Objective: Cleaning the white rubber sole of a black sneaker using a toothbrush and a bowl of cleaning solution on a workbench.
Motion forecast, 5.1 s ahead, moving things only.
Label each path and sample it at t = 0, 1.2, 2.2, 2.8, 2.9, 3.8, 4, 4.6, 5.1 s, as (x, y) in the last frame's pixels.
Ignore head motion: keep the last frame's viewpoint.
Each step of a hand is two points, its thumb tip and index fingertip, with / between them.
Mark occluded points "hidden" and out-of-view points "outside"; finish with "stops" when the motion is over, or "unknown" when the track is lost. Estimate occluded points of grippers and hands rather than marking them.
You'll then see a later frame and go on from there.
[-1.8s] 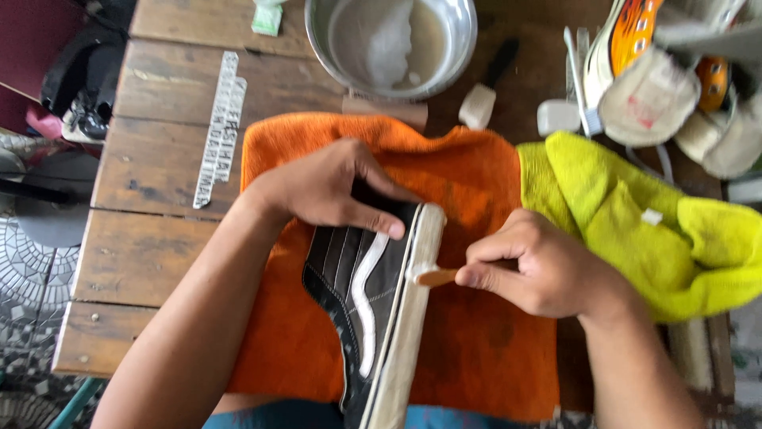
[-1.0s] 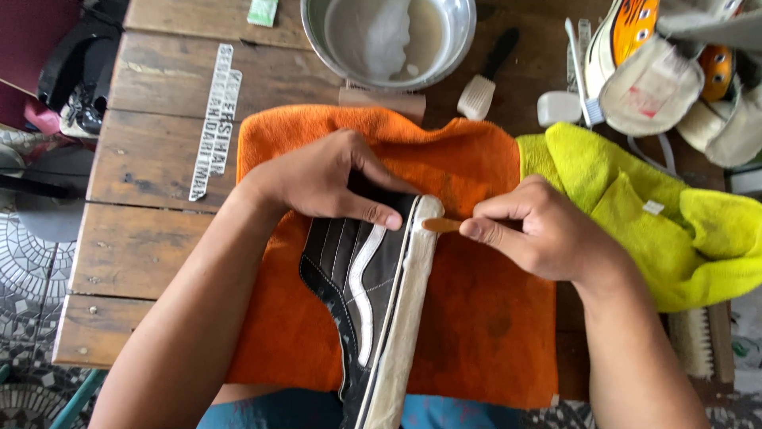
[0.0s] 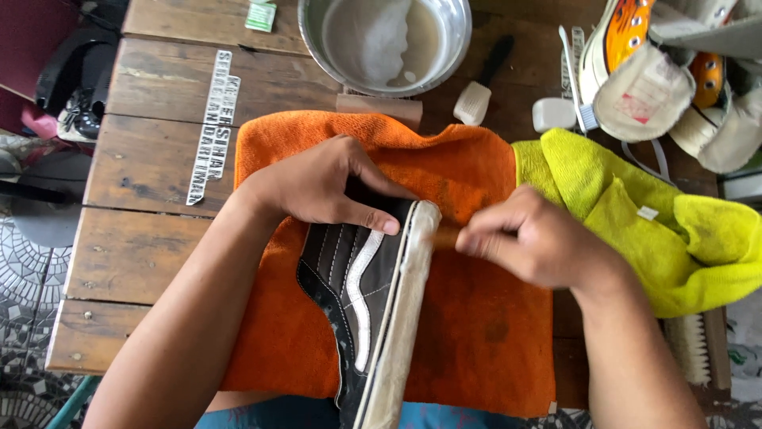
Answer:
wooden toothbrush: (479, 240) (485, 247) (479, 248) (480, 248) (480, 238) (488, 219) (466, 264) (487, 207) (494, 200)
right hand: (457, 249)/(484, 262) (463, 252)/(476, 264) (454, 274)/(497, 259) (454, 271)/(503, 262) (448, 261)/(497, 255) (463, 228)/(506, 236) (441, 285)/(496, 268) (459, 210)/(510, 223) (468, 201)/(489, 213)

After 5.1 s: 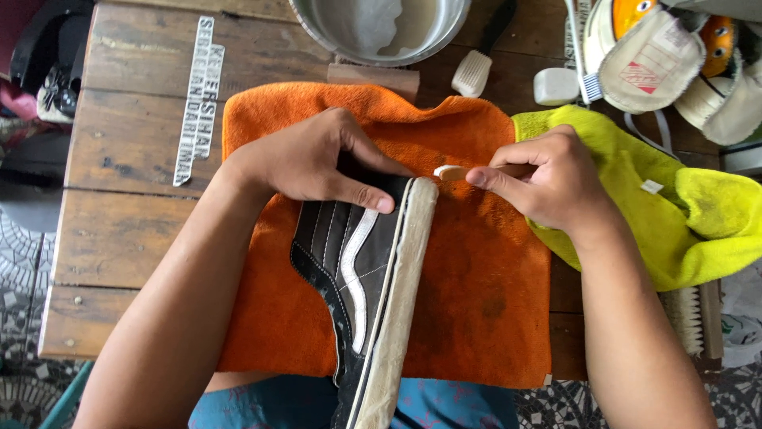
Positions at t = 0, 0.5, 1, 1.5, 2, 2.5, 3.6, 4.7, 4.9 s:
wooden toothbrush: (493, 174) (515, 179) (475, 252) (454, 285) (459, 266) (465, 258) (452, 268) (454, 260) (450, 269)
left hand: (388, 213)/(424, 180) (393, 212)/(424, 179) (385, 241)/(419, 182) stops
right hand: (466, 176)/(488, 188) (493, 185)/(483, 175) (461, 260)/(457, 249) (433, 308)/(462, 284) (435, 281)/(451, 281) (440, 260)/(451, 272) (433, 273)/(439, 288) (426, 285)/(434, 294) (426, 275)/(433, 288)

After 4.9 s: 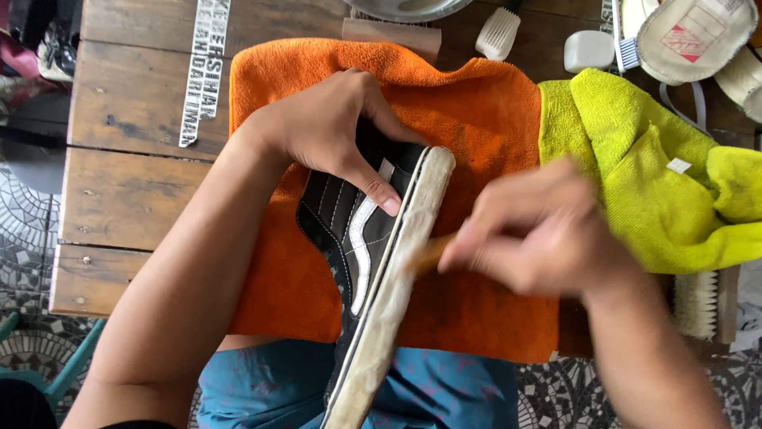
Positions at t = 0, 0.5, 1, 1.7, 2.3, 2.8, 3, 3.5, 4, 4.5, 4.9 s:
wooden toothbrush: (467, 242) (460, 238) (477, 207) (503, 147) (500, 162) (485, 200) (507, 167) (480, 224) (538, 137) (491, 161) (491, 161)
yellow-green cloth: (657, 176) (657, 176) (657, 176) (657, 176) (657, 176) (657, 176) (657, 176) (657, 176) (657, 176) (657, 176) (633, 152)
left hand: (396, 213)/(433, 158) (392, 212)/(428, 150) (396, 213)/(431, 153) (394, 216)/(439, 155) (393, 216)/(436, 156) (396, 215)/(438, 157) (394, 215)/(435, 158) (392, 213)/(434, 152) (414, 182)/(428, 157) (423, 131)/(386, 149) (414, 137)/(385, 155)
right hand: (441, 247)/(448, 260) (432, 261)/(452, 249) (452, 217)/(464, 214) (480, 154)/(513, 158) (482, 169)/(512, 171) (467, 213)/(497, 192) (482, 180)/(516, 168) (460, 243)/(487, 226) (517, 144)/(524, 127) (558, 143)/(547, 124) (616, 148)/(633, 141)

